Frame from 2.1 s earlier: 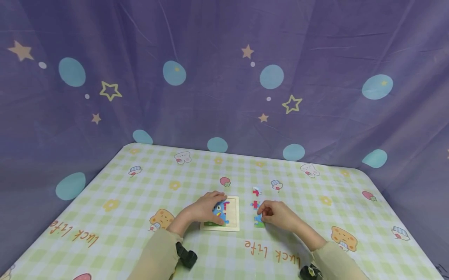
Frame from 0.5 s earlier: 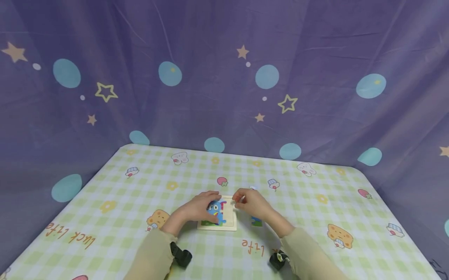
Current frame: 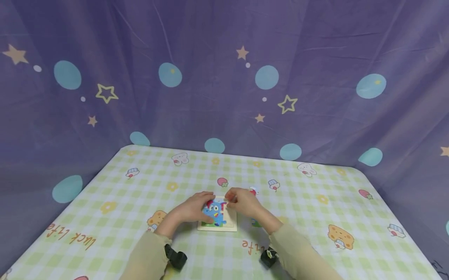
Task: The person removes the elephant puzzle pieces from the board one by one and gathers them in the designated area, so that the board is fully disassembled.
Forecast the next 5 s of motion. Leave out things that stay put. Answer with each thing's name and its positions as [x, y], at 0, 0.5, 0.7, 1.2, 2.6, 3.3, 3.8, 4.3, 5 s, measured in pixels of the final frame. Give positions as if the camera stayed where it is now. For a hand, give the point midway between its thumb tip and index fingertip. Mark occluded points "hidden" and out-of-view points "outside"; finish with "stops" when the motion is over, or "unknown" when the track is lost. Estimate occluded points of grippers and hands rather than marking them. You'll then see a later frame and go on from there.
light blue and white puzzle piece (top of elephant's head): [218, 201] [218, 201] [218, 200] [218, 200] [219, 200] [225, 198] [234, 194] [246, 192] [260, 192]
right hand: [221, 202] [216, 201] [215, 202] [215, 202] [216, 201] [220, 199] [232, 194] [244, 192] [258, 190]

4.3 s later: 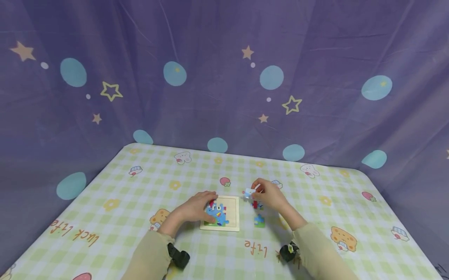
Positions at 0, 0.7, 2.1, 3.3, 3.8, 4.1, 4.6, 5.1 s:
light blue and white puzzle piece (top of elephant's head): [249, 192] [263, 193] [270, 191] stops
right hand: [247, 192] [261, 190] [269, 189] [268, 189] [268, 190] [268, 189] [260, 189] [245, 194]

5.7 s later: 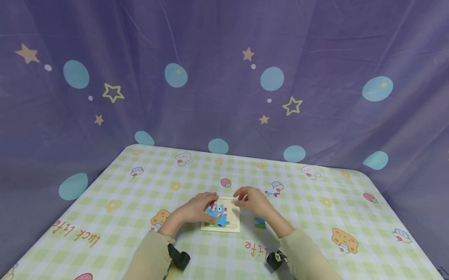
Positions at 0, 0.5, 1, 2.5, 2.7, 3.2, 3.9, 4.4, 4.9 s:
blue puzzle piece with elephant's eye and tusk: [221, 211] [221, 211] [221, 211] [220, 211] [220, 211] [221, 209] [222, 208] [230, 208] [241, 207]
right hand: [229, 200] [220, 207] [218, 209] [217, 210] [217, 210] [218, 208] [219, 205] [226, 202] [238, 202]

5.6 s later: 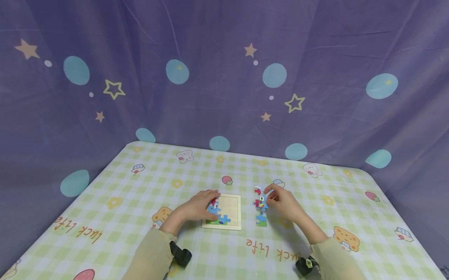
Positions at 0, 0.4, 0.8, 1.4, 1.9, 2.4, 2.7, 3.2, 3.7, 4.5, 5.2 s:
blue puzzle piece with elephant's eye and tusk: [263, 203] [272, 202] [274, 202] stops
right hand: [260, 197] [270, 197] [272, 197] [273, 198] [272, 199] [272, 199] [272, 199] [272, 199] [272, 198] [247, 201] [228, 209]

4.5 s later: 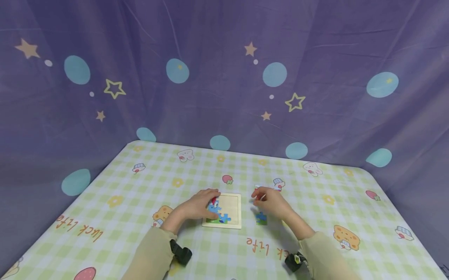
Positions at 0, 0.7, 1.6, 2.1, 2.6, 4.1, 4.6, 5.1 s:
blue and green puzzle piece (elephant's legs): [224, 219] [224, 219] [222, 218] [222, 218] [221, 218] [222, 218] [224, 217] [234, 216]
right hand: [247, 200] [228, 208] [217, 216] [217, 218] [217, 218] [218, 215] [221, 213] [230, 212]

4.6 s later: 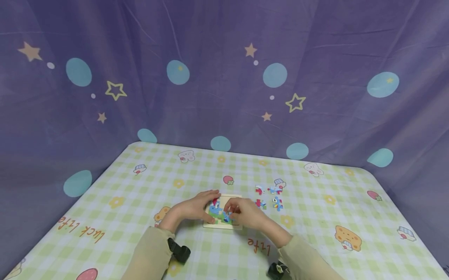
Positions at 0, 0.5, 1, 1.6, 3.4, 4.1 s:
blue and green puzzle piece (elephant's legs): [225, 218] [235, 217] [244, 216] [261, 216] [281, 221] [280, 221]
right hand: [222, 214] [231, 212] [242, 211] [258, 210] [276, 217] [276, 217]

